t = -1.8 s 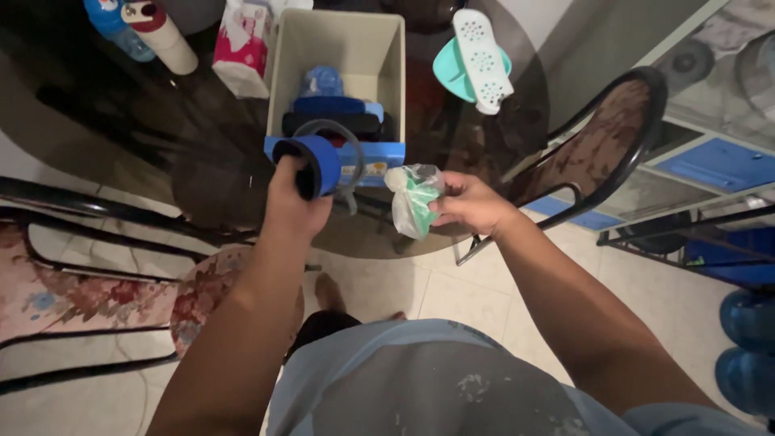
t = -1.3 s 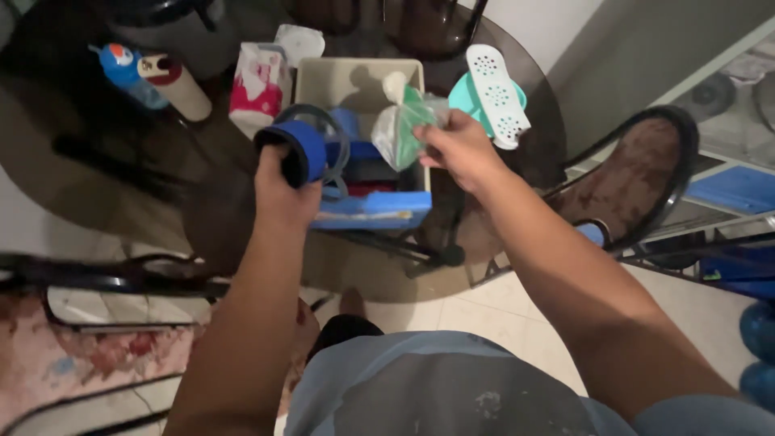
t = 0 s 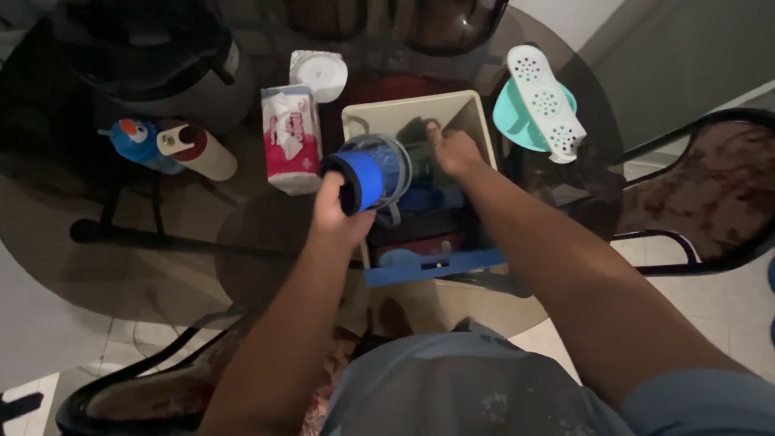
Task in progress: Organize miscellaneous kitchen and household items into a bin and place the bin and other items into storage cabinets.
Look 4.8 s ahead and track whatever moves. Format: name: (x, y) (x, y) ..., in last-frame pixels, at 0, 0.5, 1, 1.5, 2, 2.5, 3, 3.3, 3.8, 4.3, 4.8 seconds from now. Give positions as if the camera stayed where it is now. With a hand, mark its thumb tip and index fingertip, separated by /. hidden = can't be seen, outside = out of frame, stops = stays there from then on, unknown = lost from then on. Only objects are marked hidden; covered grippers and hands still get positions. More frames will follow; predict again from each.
clear blender jar with blue and black base: (367, 174) (392, 161) (426, 154) (447, 129) (446, 139) (443, 133) (437, 130) (437, 142) (451, 156) (441, 147) (431, 141)
left hand: (341, 170)/(360, 160) (364, 150)/(384, 148) (406, 152)/(404, 134) (438, 136)/(426, 121) (422, 147)/(427, 135) (418, 174)/(415, 162) (431, 182)/(432, 153) (435, 181)/(435, 149) (435, 184)/(435, 162) (423, 182)/(416, 159) (438, 172)/(424, 158)
right hand: (429, 125)/(438, 145) (442, 129)/(425, 140) (445, 146)/(438, 143) (451, 138)/(466, 105) (447, 144)/(474, 131) (457, 135)/(462, 126) (441, 141)/(451, 133) (446, 139)/(460, 127) (465, 191)/(468, 191) (458, 168)/(451, 159) (446, 142)/(446, 138)

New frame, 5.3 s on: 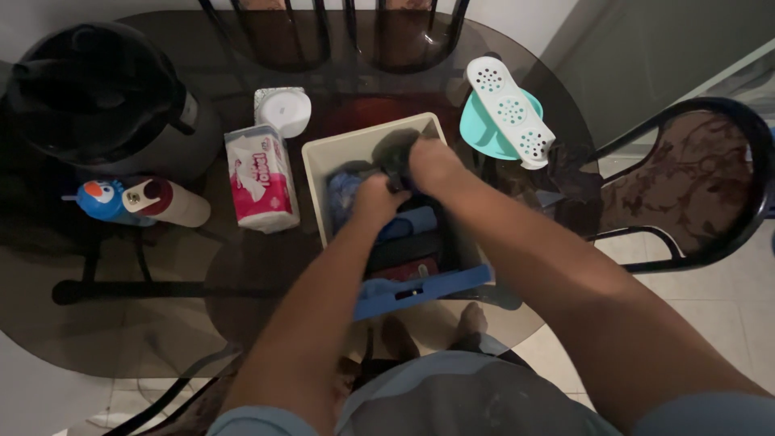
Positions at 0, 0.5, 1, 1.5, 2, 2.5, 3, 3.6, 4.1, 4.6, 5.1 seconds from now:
white perforated oblong tray: (510, 110) (510, 110) (510, 110) (510, 110) (510, 110) (508, 97) (507, 87) (483, 95) (344, 208) (311, 249) (365, 217)
teal divided plate: (492, 125) (492, 125) (492, 125) (492, 125) (492, 125) (492, 125) (492, 125) (492, 125) (491, 112) (485, 115) (441, 169)
left hand: (409, 196)/(397, 185) (392, 179)/(385, 169) (359, 172)/(362, 166) (385, 196)/(380, 167) (368, 188)/(357, 163) (435, 153)/(430, 135) (495, 160)/(485, 149) (461, 145)/(455, 134) (328, 236)/(321, 226) (299, 266)/(300, 259) (341, 226)/(334, 223)
right hand: (418, 165)/(423, 164) (418, 180)/(416, 181) (422, 179)/(415, 153) (390, 160)/(411, 144) (421, 159)/(417, 136) (493, 144)/(503, 120) (489, 149)/(527, 111) (519, 150)/(519, 117) (486, 138)/(480, 141) (518, 151)/(539, 122) (488, 173)/(492, 155)

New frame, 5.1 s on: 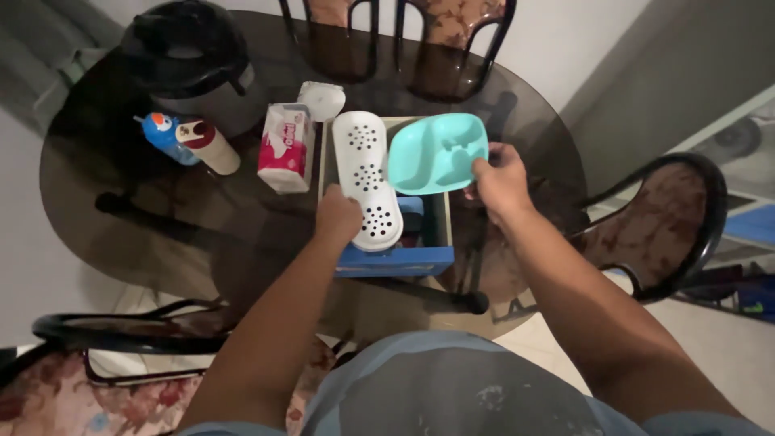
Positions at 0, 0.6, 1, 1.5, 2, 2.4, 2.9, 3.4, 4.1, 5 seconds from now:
white perforated oblong tray: (367, 179) (338, 171) (327, 172) (321, 171) (329, 174) (359, 170) (374, 180) (387, 191) (392, 203) (392, 203)
teal divided plate: (437, 154) (412, 157) (394, 148) (375, 162) (375, 171) (389, 166) (365, 186) stops
left hand: (348, 196)/(344, 194) (324, 199)/(322, 191) (315, 201)/(310, 196) (309, 201)/(306, 194) (315, 202)/(309, 195) (341, 193)/(336, 180) (355, 197)/(336, 178) (377, 216)/(364, 214) (350, 217)/(320, 189) (325, 232)/(327, 230)
right hand: (475, 161)/(482, 149) (443, 161)/(451, 150) (420, 160)/(423, 136) (399, 170)/(394, 164) (390, 178)/(406, 183) (396, 165)/(405, 163) (399, 207)/(400, 179) (416, 188)/(405, 162) (433, 210)/(449, 170) (442, 229)/(443, 229)

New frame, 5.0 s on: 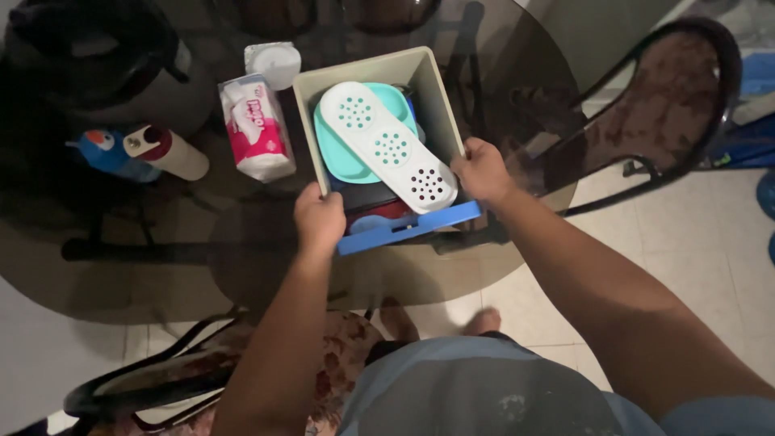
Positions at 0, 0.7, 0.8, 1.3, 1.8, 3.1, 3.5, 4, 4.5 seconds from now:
small beige drawer bin with blue front: (383, 148) (544, 165) (581, 175) (756, 242) outside (690, 141) (671, 118) (677, 98) (676, 83)
left hand: (333, 194)/(334, 192) (482, 202)/(476, 205) (517, 208)/(512, 209) (685, 237)/(675, 235) (717, 221)/(703, 221) (650, 163)/(635, 163) (626, 137)/(614, 142) (652, 91)/(633, 98) (711, 89)/(694, 94)
right hand: (454, 163)/(456, 163) (623, 195)/(626, 191) (665, 207)/(673, 208) outside outside outside outside outside outside

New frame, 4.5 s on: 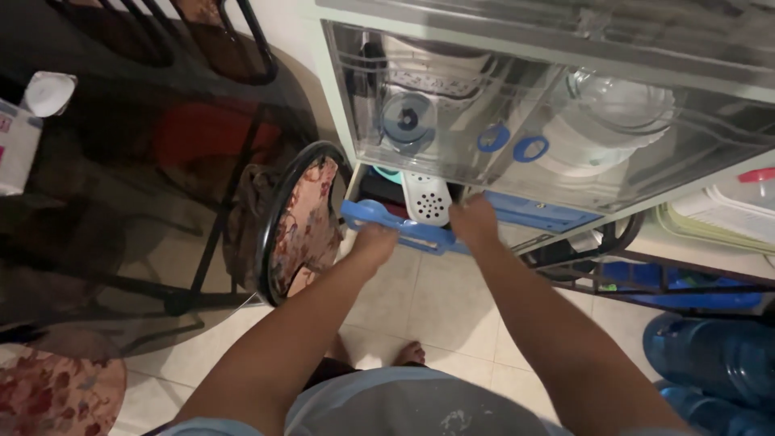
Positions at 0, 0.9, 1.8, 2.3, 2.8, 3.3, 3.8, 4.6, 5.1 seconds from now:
small beige drawer bin with blue front: (406, 212) (407, 173) (394, 194) stops
dark cloth rag: hidden hidden hidden (204, 204) (260, 190) (225, 125) (183, 132) hidden hidden
left hand: (396, 231)/(392, 230) (387, 208)/(387, 196) (151, 217)/(161, 239) (235, 269)/(229, 262) (220, 253)/(221, 254) (198, 204)/(206, 205) (200, 183)/(211, 191) (400, 278)/(397, 279) (394, 247)/(389, 245)
right hand: (455, 204)/(466, 206) (421, 195)/(421, 178) (193, 244)/(173, 226) (190, 238)/(203, 207) (256, 223)/(289, 202) (227, 111)/(232, 113) (189, 154)/(195, 150) (455, 238)/(450, 244) (434, 222)/(432, 224)

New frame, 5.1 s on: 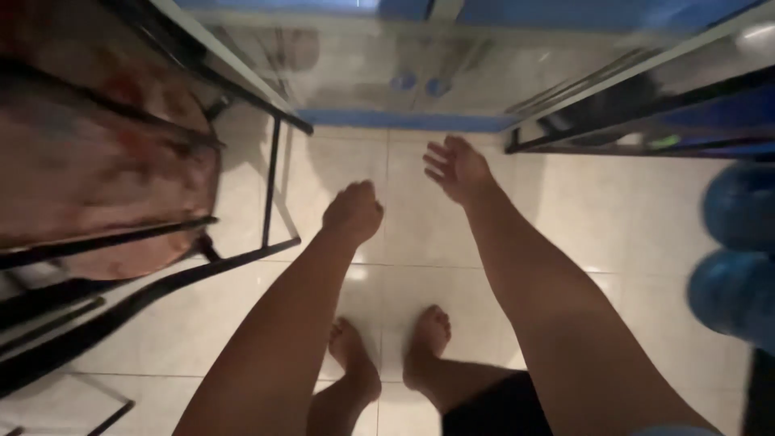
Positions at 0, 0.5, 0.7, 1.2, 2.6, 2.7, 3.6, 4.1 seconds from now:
wide beige drawer with blue front: (406, 120) (406, 120) (412, 136) (424, 158) (414, 197) (413, 203) (417, 210) (406, 250)
left hand: (377, 205)/(367, 199) (384, 173)/(382, 160) (381, 171)/(378, 152) (386, 182)/(387, 171) (280, 223)/(260, 201) (268, 227)/(259, 218) (277, 197)/(271, 200) (279, 234)/(270, 248)
right hand: (451, 139)/(446, 142) (419, 122)/(420, 125) (422, 148)/(425, 152) (431, 198)/(432, 200) (550, 209)/(562, 200) (548, 218)/(560, 215) (556, 191)/(559, 197) (529, 223)/(534, 241)

